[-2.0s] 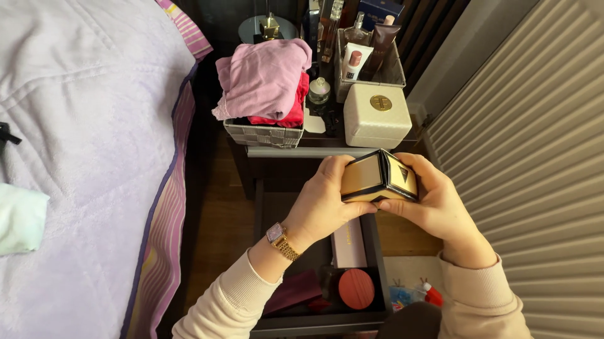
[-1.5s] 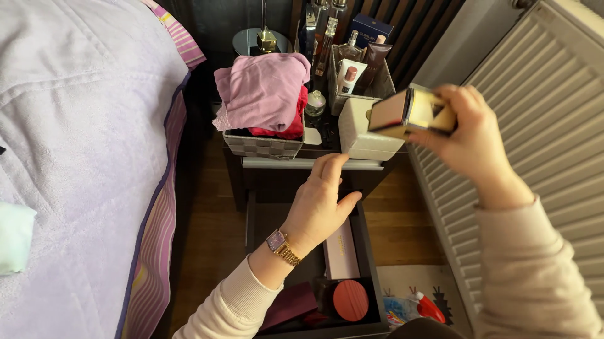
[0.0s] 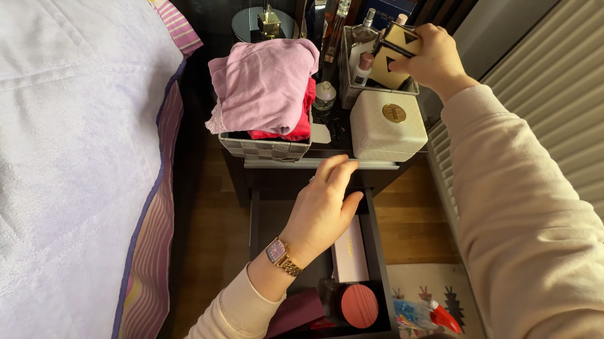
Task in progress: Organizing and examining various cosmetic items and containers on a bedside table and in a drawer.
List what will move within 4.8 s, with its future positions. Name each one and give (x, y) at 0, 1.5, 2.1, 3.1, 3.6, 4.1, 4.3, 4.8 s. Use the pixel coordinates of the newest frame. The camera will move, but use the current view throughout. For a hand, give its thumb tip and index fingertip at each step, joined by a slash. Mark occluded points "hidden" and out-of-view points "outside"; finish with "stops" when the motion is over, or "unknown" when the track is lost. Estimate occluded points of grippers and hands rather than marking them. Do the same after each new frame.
gold and black perfume boxes: (395, 56) hidden hidden hidden hidden (392, 70) stops
red body cream jar: (358, 305) (358, 305) (349, 304) (350, 302) (349, 300) (363, 244) (363, 212) (352, 205)
left hand: (357, 196)/(355, 165) (340, 220)/(345, 200) (320, 242)/(323, 240) (320, 236)/(325, 234) (321, 237)/(327, 233) (356, 213)/(340, 216) (333, 183)/(362, 204) (330, 164)/(351, 174)
right hand: (392, 69)/(413, 36) (410, 154)/(417, 150) (352, 326)/(342, 280) (351, 327)/(351, 285) (354, 328)/(350, 285) (368, 270)/(367, 213) (366, 244)/(365, 176) (348, 214)/(356, 153)

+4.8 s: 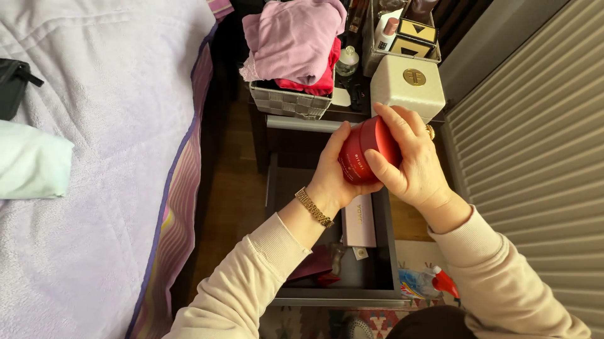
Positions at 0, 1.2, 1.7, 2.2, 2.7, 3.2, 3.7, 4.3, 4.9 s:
red body cream jar: (369, 151) (408, 125) (410, 121) (405, 124) (405, 124) (409, 122) (414, 120) (414, 122) (441, 105)
left hand: (350, 116)/(369, 131) (359, 116)/(372, 125) (355, 108)/(381, 116) (344, 115)/(368, 117) (344, 113)/(366, 115) (351, 114)/(363, 114) (356, 119)/(355, 108) (355, 119)/(356, 109) (375, 131)/(360, 110)
right hand: (364, 157)/(376, 104) (440, 104)/(406, 82) (365, 171)/(408, 82) (358, 166)/(406, 82) (359, 161)/(409, 80) (362, 170)/(409, 80) (372, 174)/(411, 82) (373, 176)/(413, 81) (388, 128)/(447, 73)

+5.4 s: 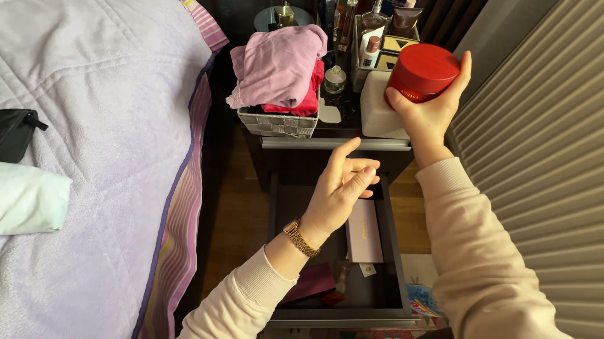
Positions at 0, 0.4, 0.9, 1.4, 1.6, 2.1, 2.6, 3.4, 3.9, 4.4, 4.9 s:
pink IJADA box: (363, 232) (363, 232) (363, 232) (363, 232) (362, 227) (362, 221) (378, 199) (288, 40) (290, 68) hidden hidden
left hand: (369, 170)/(360, 141) (361, 176)/(356, 156) (340, 218)/(336, 205) (352, 233)/(341, 230) (357, 234)/(346, 233) (361, 227)/(353, 226) (364, 192)/(357, 192) (272, 24)/(277, 38) (288, 53)/(284, 57) unknown
right hand: (391, 91)/(468, 54) (385, 91)/(462, 55) (427, 129)/(447, 120) (450, 129)/(446, 133) (445, 132)/(443, 135) (449, 135)/(446, 139) (436, 134)/(431, 142) (456, 110)/(447, 121) (453, 107)/(446, 118) (471, 121)/(458, 131) (358, 235)/(355, 230)

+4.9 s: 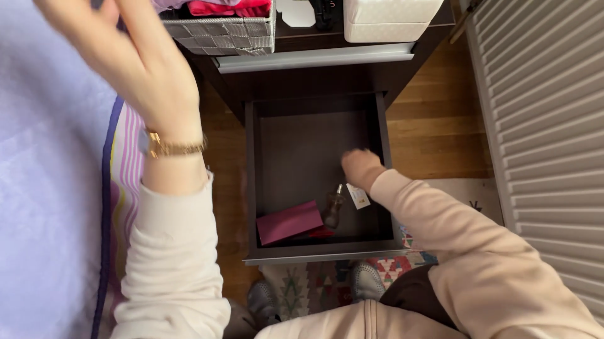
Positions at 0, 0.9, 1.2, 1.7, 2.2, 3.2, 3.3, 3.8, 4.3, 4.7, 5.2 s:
small white earring card: (359, 196) (335, 135) (326, 72) (328, 66) (310, 51) (293, 29) stops
small glass perfume bottle: (333, 208) (333, 208) (333, 208) (333, 208) (333, 208) (333, 208) (333, 208) (332, 219) (325, 184) (324, 170) (317, 161)
maroon glasses case: (290, 222) (290, 222) (290, 222) (290, 222) (290, 222) (290, 222) (290, 222) (297, 229) (293, 225) (291, 208) (289, 192)
right hand: (351, 170)/(348, 164) (339, 136)/(341, 133) (347, 61)/(337, 68) (373, 38)/(341, 66) (370, 53)/(347, 69) (337, 125)/(337, 128) (333, 153)/(337, 153) (322, 203)/(340, 203) (317, 185)/(332, 172) (321, 177)/(330, 161) (315, 169)/(324, 153)

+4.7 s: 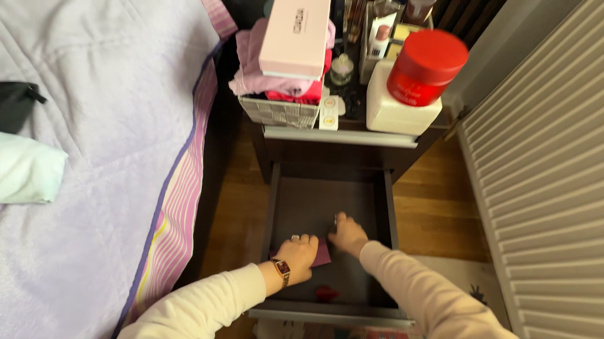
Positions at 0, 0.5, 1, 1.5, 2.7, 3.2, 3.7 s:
small glass perfume bottle: (336, 227) (334, 215) (456, 133) outside outside outside (329, 18)
maroon glasses case: (307, 254) (305, 240) (297, 240) (286, 239) (285, 234) stops
left hand: (304, 268)/(311, 248) (305, 254)/(314, 223) (337, 250)/(341, 208) (348, 240)/(346, 210) (333, 236)/(342, 225) (331, 233)/(338, 231) (330, 233)/(335, 234)
right hand: (330, 236)/(339, 223) (327, 226)/(337, 212) (411, 161)/(429, 140) outside outside (337, 23)/(345, 17) (341, 39)/(340, 41)

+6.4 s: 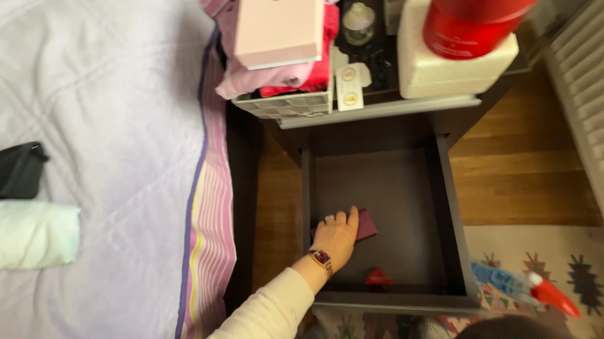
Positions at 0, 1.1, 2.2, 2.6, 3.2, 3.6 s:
red body cream jar: (472, 23) (472, 23) (472, 23) (472, 23) (472, 23) (528, 7)
maroon glasses case: (351, 229) (340, 217) (310, 279) stops
small red cream tube: (378, 279) (378, 279) (374, 242) (365, 199) (347, 171) (350, 173)
white jewelry box with gold emblem: (453, 61) (453, 61) (453, 61) (453, 61) (436, 62) (461, 57)
left hand: (348, 243)/(352, 210) (339, 220)/(343, 190) (349, 233)/(364, 220) (382, 220)/(375, 204) (369, 181)/(363, 182) (368, 182)/(363, 182)

